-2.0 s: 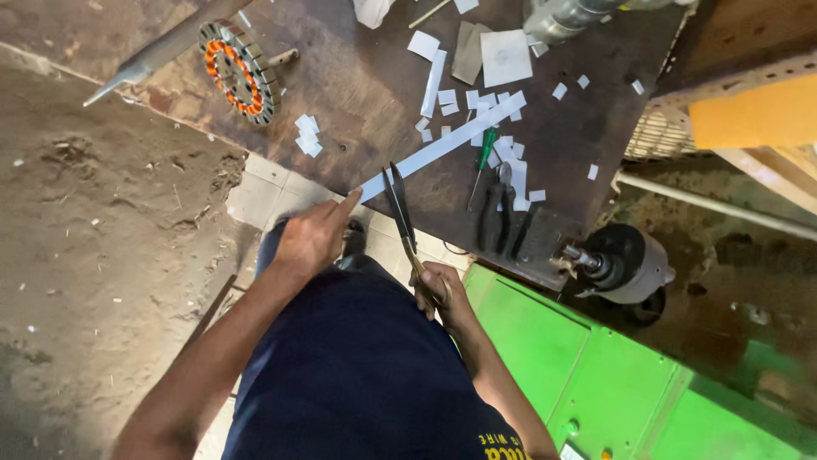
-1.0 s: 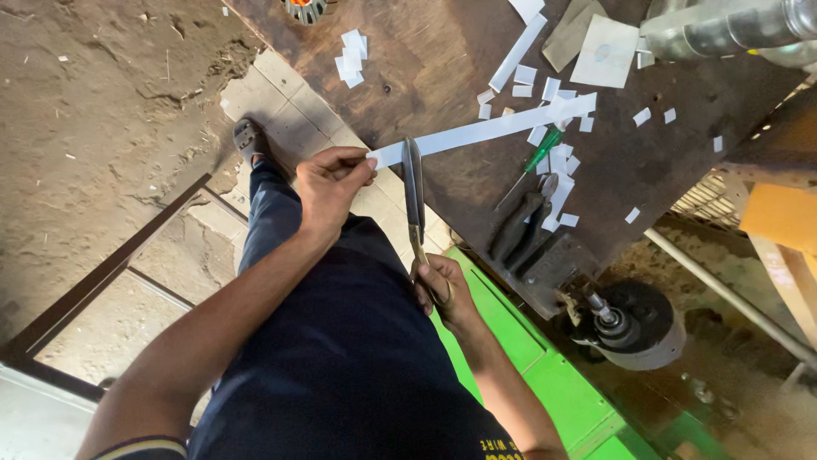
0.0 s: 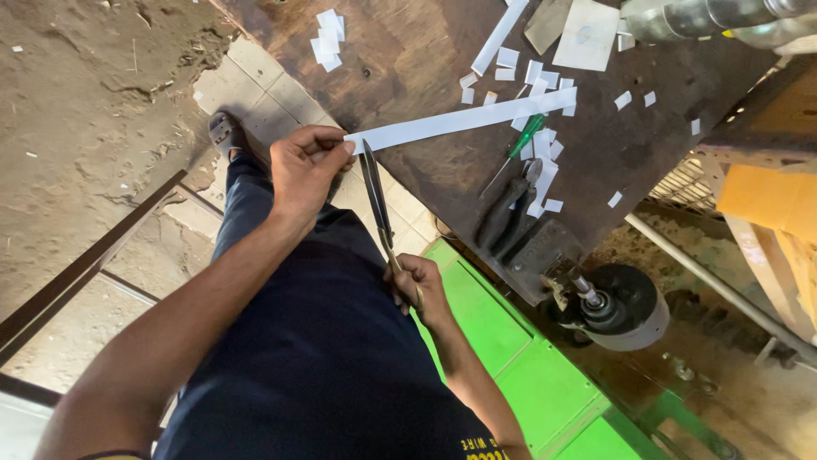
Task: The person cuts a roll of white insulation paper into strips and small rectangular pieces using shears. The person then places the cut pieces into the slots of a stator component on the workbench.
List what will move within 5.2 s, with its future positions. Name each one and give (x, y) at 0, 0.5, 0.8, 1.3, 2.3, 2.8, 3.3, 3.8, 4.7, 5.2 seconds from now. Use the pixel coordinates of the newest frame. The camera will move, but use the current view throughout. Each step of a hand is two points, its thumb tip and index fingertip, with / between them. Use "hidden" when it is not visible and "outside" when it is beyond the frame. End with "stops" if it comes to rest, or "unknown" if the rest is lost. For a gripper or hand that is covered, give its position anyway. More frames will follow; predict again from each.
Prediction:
metal shears with brass handles: (383, 227) (377, 220) (382, 219) (392, 211) (388, 237) (373, 218) (385, 214) (383, 210) (390, 234) (376, 213)
long white insulation paper strip: (461, 120) (460, 120) (468, 118) (454, 120) (446, 121) (448, 119) (454, 110) (448, 109) (447, 110) (445, 118)
small white paper piece: hidden hidden (352, 130) (364, 47) stops
left hand: (349, 145)/(347, 137) (347, 145)/(345, 138) (347, 129)/(344, 113) (336, 176)/(348, 165) (340, 143)/(339, 132) (342, 142)/(340, 133) (339, 100)/(339, 80) (318, 148)/(324, 137) (348, 134)/(346, 122) (347, 137)/(346, 127)
right hand: (399, 274)/(388, 281) (375, 269)/(381, 275) (375, 265)/(384, 275) (391, 253)/(393, 273) (405, 277)/(395, 288) (376, 261)/(380, 274) (377, 257)/(384, 271) (382, 247)/(385, 269) (406, 279)/(395, 286) (374, 255)/(381, 266)

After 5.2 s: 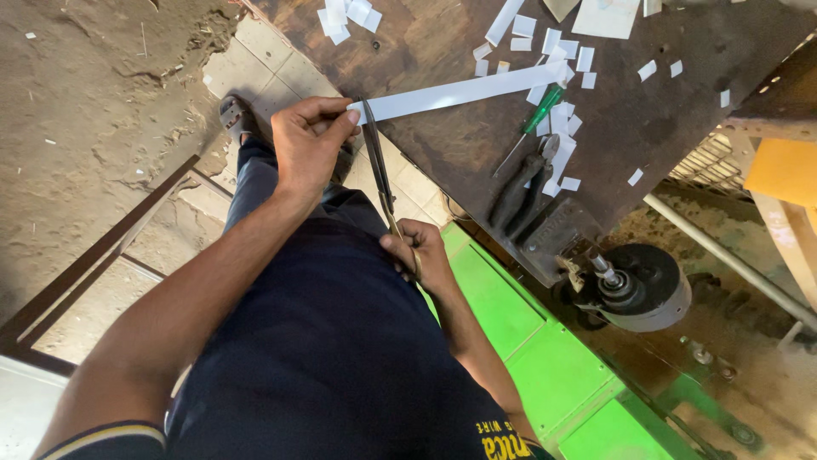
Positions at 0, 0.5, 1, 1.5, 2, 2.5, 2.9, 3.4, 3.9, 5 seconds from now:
metal shears with brass handles: (384, 194) (399, 188) (393, 185) (395, 190) (397, 210) (387, 190) (404, 183) (397, 187) (398, 188) (391, 193)
left hand: (354, 114)/(353, 103) (349, 67)/(352, 44) (324, 126)/(328, 112) (358, 112)/(355, 102) (359, 110)/(356, 101) (358, 113)/(356, 104) (356, 45)/(359, 25) (331, 132)/(333, 115) (363, 115)/(359, 103) (364, 114)/(361, 105)
right hand: (383, 237)/(390, 249) (388, 232)/(395, 246) (389, 227)/(394, 245) (391, 227)/(396, 247) (416, 253)/(405, 263) (380, 237)/(389, 246) (393, 227)/(397, 242) (391, 231)/(393, 246) (393, 230)/(394, 246) (383, 240)/(399, 251)

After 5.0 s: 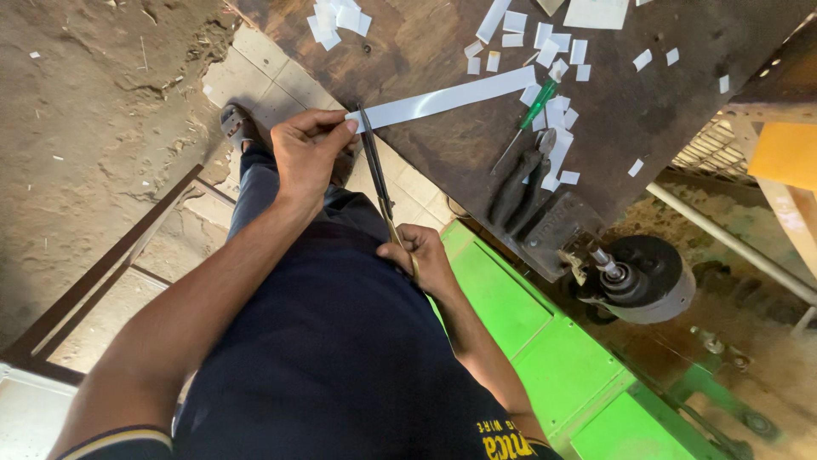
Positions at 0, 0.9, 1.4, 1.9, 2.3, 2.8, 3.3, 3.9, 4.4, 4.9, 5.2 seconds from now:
metal shears with brass handles: (384, 201) (393, 196) (396, 195) (396, 218) (387, 200) (390, 198) (393, 194) (391, 193) (399, 203) (386, 198) (385, 198)
long white insulation paper strip: (440, 100) (425, 110) (431, 100) (434, 103) (437, 101) (443, 89) (416, 109) (422, 106) (421, 107) (429, 101) (430, 102)
small white paper piece: hidden hidden hidden hidden hidden (357, 108) (366, 54) stops
left hand: (353, 125)/(350, 116) (333, 131)/(334, 116) (352, 127)/(348, 114) (355, 122)/(351, 112) (354, 122)/(351, 111) (354, 108)/(349, 92) (328, 153)/(341, 143) (348, 123)/(344, 114) (346, 121)/(343, 112) (353, 118)/(351, 109) (353, 121)/(350, 112)
right hand: (378, 248)/(394, 258) (389, 234)/(395, 250) (396, 234)/(400, 251) (415, 262)/(404, 269) (398, 242)/(392, 253) (384, 245)/(393, 254) (392, 239)/(393, 249) (389, 238)/(390, 246) (401, 247)/(399, 255) (396, 241)/(390, 251) (382, 246)/(388, 252)

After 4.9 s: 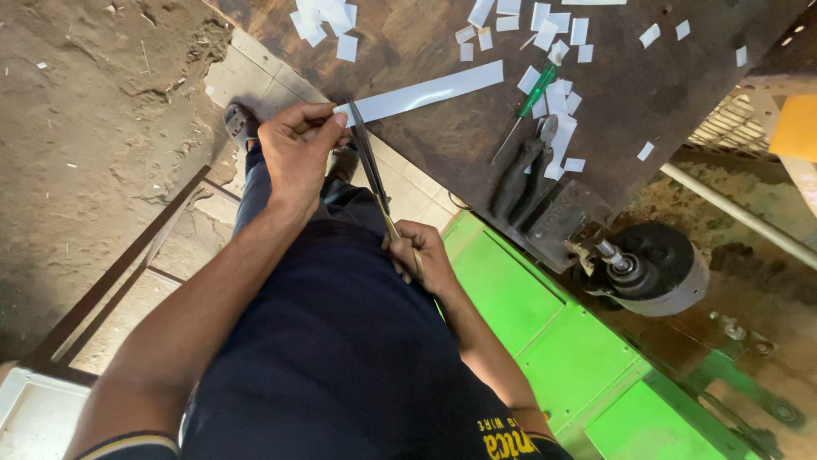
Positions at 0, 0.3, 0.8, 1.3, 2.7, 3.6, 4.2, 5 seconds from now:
metal shears with brass handles: (380, 195) (380, 195) (401, 184) (391, 190) (380, 195) (396, 180) (378, 149) (403, 191)
long white insulation paper strip: (419, 95) (420, 96) (422, 93) (406, 98) (413, 95) (428, 112) (424, 118) (412, 115)
left hand: (342, 116)/(339, 107) (342, 118)/(339, 110) (350, 102)/(357, 89) (336, 128)/(333, 113) (345, 118)/(340, 107) (363, 110)/(363, 97) (357, 131)/(357, 122) (329, 153)/(343, 142)
right hand: (392, 240)/(387, 249) (379, 245)/(385, 251) (396, 227)/(399, 240) (391, 232)/(394, 247) (379, 247)/(388, 252) (426, 226)/(394, 237) (406, 208)/(378, 218) (418, 233)/(405, 245)

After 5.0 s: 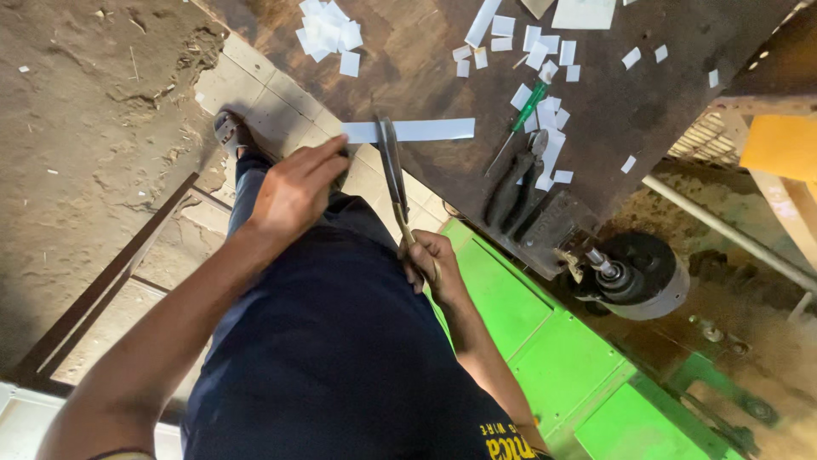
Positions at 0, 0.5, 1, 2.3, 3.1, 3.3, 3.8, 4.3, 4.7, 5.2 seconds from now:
metal shears with brass handles: (400, 204) (398, 205) (414, 215) (380, 197) (394, 202) (393, 201) (401, 234) (385, 207) (386, 206) (494, 150)
long white insulation paper strip: (408, 130) (408, 124) (408, 116) (414, 110) (398, 120) (400, 121) (401, 123) (402, 120) (405, 120) (453, 110)
left hand: (328, 168)/(342, 158) (353, 144)/(349, 127) (350, 139)/(348, 128) (345, 129)/(339, 110) (343, 147)/(340, 131) (350, 139)/(345, 127) (352, 136)/(349, 126) (354, 136)/(352, 125) (359, 132)/(357, 124) (344, 66)/(353, 47)
right hand: (416, 245)/(402, 258) (410, 243)/(401, 256) (456, 258)/(422, 273) (374, 245)/(383, 252) (392, 241)/(396, 258) (390, 242)/(395, 257) (428, 279)/(414, 283) (398, 248)/(394, 258) (384, 253)/(396, 261) (466, 189)/(478, 198)

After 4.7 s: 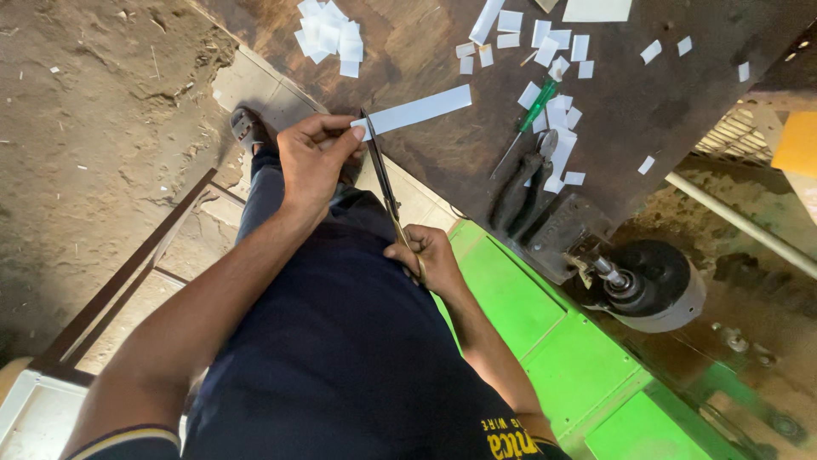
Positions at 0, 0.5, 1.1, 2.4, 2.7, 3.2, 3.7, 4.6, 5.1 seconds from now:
metal shears with brass handles: (389, 201) (501, 143) (534, 86) stops
long white insulation paper strip: (411, 112) (460, 102) (460, 102) (460, 102) (460, 102) (460, 102) (460, 102) (460, 102) hidden
left hand: (358, 127)/(357, 118) (340, 60)/(348, 40) outside outside outside outside outside outside unknown
right hand: (385, 249)/(397, 257) (469, 185)/(482, 194) (365, 85)/(413, 21) outside outside (390, 67)/(396, 22) outside outside unknown

